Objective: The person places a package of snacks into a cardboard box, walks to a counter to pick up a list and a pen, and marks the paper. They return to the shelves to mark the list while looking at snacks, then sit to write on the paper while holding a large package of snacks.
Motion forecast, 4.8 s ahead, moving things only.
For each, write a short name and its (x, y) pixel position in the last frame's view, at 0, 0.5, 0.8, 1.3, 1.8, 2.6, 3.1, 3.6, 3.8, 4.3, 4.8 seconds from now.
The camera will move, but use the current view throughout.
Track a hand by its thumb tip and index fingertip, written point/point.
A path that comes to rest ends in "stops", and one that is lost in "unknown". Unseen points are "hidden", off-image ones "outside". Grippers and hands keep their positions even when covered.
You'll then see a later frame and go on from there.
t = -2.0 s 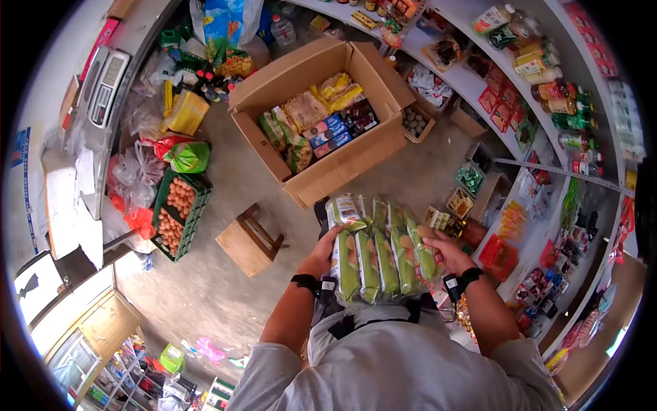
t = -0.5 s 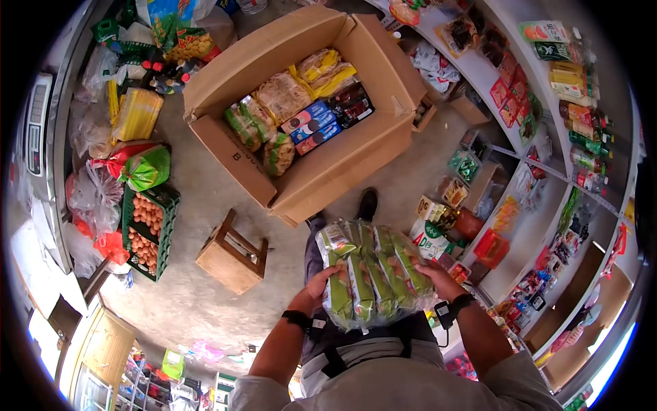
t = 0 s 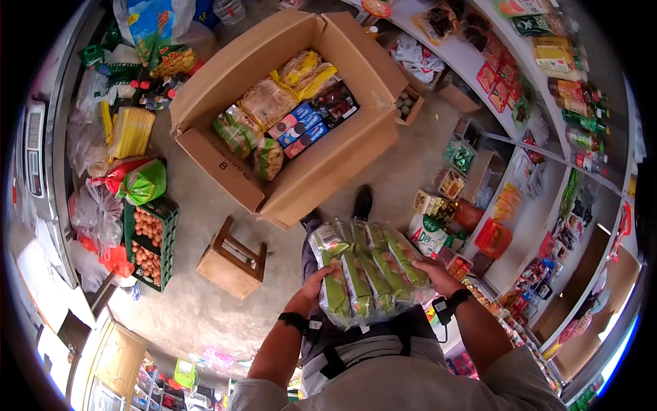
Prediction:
clear multipack of green snack packets: (368, 271) (374, 253) (379, 214) (376, 170) stops
left hand: (332, 267)/(345, 272) (352, 258)/(361, 256) (358, 233)/(366, 231) (306, 228)/(302, 224) (264, 194)/(259, 189) (260, 192)/(262, 184) (251, 223)/(252, 211) (233, 180)/(232, 185) (235, 186)/(227, 200) (271, 142)/(269, 135) (264, 147)/(263, 136)
right hand: (416, 262)/(408, 259) (430, 251)/(425, 241) (435, 217)/(428, 208) (418, 207)/(413, 202) (392, 311)/(389, 313) (337, 305)/(340, 303) (351, 294)/(353, 294) (355, 276)/(356, 275) (350, 270)/(351, 269) (330, 235)/(333, 234) (341, 226)/(341, 224)

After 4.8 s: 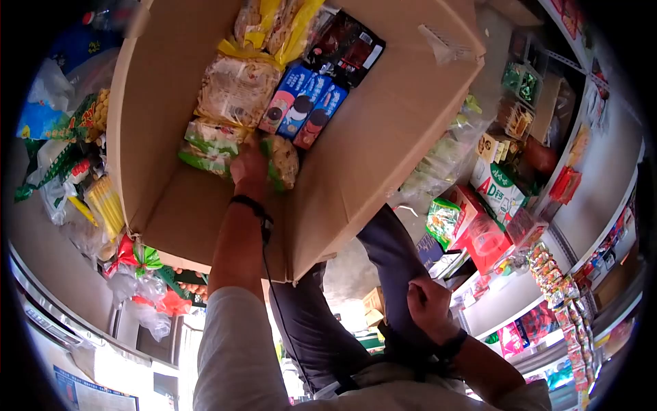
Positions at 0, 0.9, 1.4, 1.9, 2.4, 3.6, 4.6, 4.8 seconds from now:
clear snack bag with green trim: (281, 161) (219, 244) (278, 182) (277, 167) (277, 167) hidden hidden hidden
left hand: (262, 157)/(253, 140) (200, 306)/(202, 297) (266, 190)/(267, 196) (278, 277)/(273, 274) (273, 357)/(268, 345) (360, 389)/(360, 386) (338, 380)/(336, 379) (338, 382)/(336, 380)
right hand: (413, 288)/(413, 285) (399, 297)/(402, 295) (399, 299)/(402, 298) (396, 313)/(400, 310) (398, 374)/(394, 370) (278, 377)/(275, 375) (281, 376)/(279, 375) (278, 388)/(280, 388)

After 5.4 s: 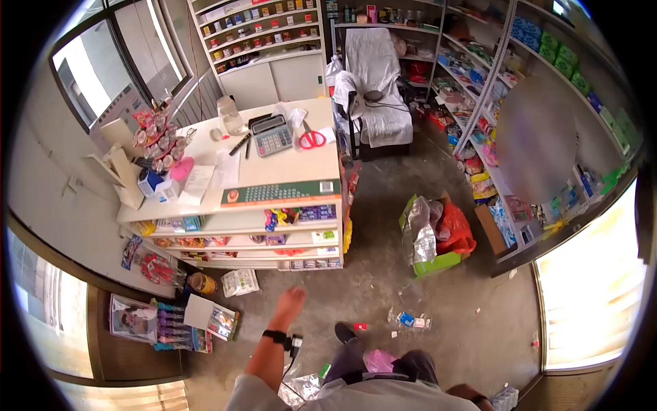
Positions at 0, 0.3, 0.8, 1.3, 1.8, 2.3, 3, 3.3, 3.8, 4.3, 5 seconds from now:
handwritten paper list: (296, 118) (296, 118) (296, 118) (290, 116) (304, 89) (383, 321) (350, 376) (327, 371) (340, 405) outside hidden
thin black pen: (247, 148) (247, 148) (247, 148) (247, 148) (247, 148) (243, 150) (236, 152) (234, 153) (280, 313) outside hidden
left hand: (302, 292)/(302, 291) (310, 218)/(310, 214) (307, 169)/(306, 165) (303, 161)/(301, 160) (297, 184)/(295, 180) (396, 342)/(387, 346) (345, 392)/(339, 389) (324, 390)/(322, 389) outside outside unknown
right hand: (450, 395)/(454, 394) (450, 291)/(449, 294) (359, 118)/(360, 115) (286, 107)/(284, 100) (312, 78)/(307, 78) (375, 314)/(372, 318) (248, 159)/(244, 159) (244, 152)/(232, 153) (197, 184)/(188, 182) outside unknown

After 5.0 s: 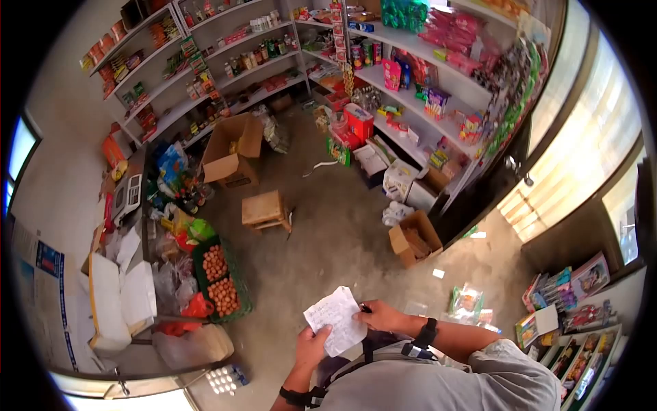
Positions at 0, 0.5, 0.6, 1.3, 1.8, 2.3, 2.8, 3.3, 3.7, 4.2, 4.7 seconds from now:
handwritten paper list: (336, 321) (326, 166) (333, 153) (320, 110) (321, 80) (313, 63) (289, 32) (292, 31) (293, 29) stops
thin black pen: (365, 309) (351, 165) hidden hidden hidden hidden (300, 34) (302, 31) (303, 29) stops
left hand: (326, 330)/(325, 325) (293, 203)/(294, 203) (288, 207)/(288, 208) (280, 128)/(281, 131) (276, 83)/(279, 87) (270, 90)/(275, 88) (281, 35)/(286, 39) (289, 32)/(291, 35) stops
right hand: (353, 315)/(360, 319) (339, 162)/(342, 168) (343, 153)/(346, 159) (324, 108)/(328, 115) (324, 76)/(328, 82) (316, 59)/(320, 63) (293, 29)/(296, 34) (295, 26)/(298, 30) (298, 25)/(297, 28) stops

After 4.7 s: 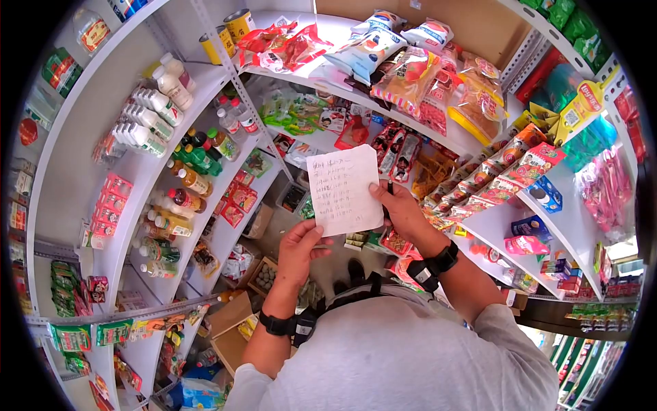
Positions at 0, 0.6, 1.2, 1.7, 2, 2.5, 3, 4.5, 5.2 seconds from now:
handwritten paper list: (345, 191) (344, 190) (331, 192) (293, 212) (276, 244) (377, 301) (383, 329) (320, 332) (331, 397)
thin black pen: (389, 191) (390, 189) (377, 189) (333, 200) (304, 227) hidden hidden hidden (339, 386)
small wooden stool: (367, 397) (367, 397) (367, 397) (367, 397) (367, 397) (367, 397) (367, 397) (371, 362) (373, 361)
left hand: (318, 229)/(324, 222) (319, 228)/(326, 228) (309, 231)/(316, 235) (281, 248)/(286, 250) (281, 287)/(284, 286) (360, 363)/(360, 362) outside/(381, 410) (372, 361)/(376, 358) (327, 409)/(325, 399)
right hand: (372, 182)/(368, 193) (371, 183)/(369, 192) (357, 183)/(354, 190) (314, 200)/(315, 209) (291, 231)/(295, 235) (380, 295)/(390, 289) (381, 326)/(392, 316) (322, 327)/(318, 323) (332, 391)/(332, 389)

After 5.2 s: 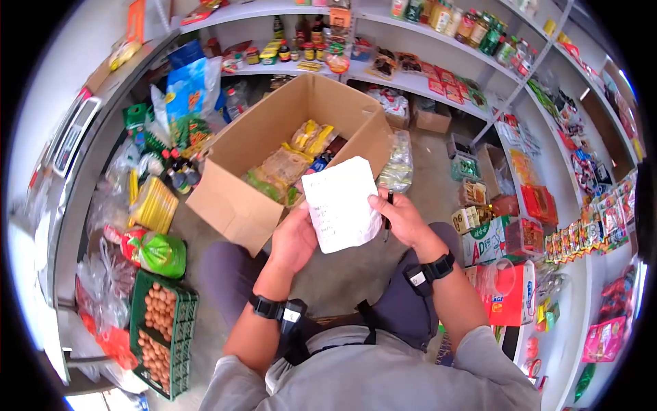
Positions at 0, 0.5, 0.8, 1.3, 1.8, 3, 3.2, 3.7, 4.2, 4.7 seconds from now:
handwritten paper list: (342, 204) (324, 199) (329, 156) (317, 141) (319, 143) (315, 158) (314, 159) (243, 143) (232, 145) (287, 142)
thin black pen: (389, 209) (373, 197) (369, 154) (350, 138) (350, 140) (347, 159) (346, 160) (365, 132) (337, 119) (314, 133)
left hand: (303, 202)/(328, 195) (285, 202)/(304, 182) (289, 155)/(307, 143) (295, 131)/(307, 129) (302, 132)/(312, 130) (301, 148)/(311, 147) (299, 149)/(310, 149) (228, 141)/(232, 134) (216, 144)/(223, 138) (272, 133)/(281, 135)
right hand: (372, 197)/(363, 203) (353, 188)/(352, 200) (351, 148)/(349, 157) (336, 134)/(339, 145) (337, 138)/(338, 146) (331, 149)/(330, 158) (330, 151)/(331, 160) (369, 111)/(358, 123) (340, 110)/(334, 117) (302, 133)/(302, 134)

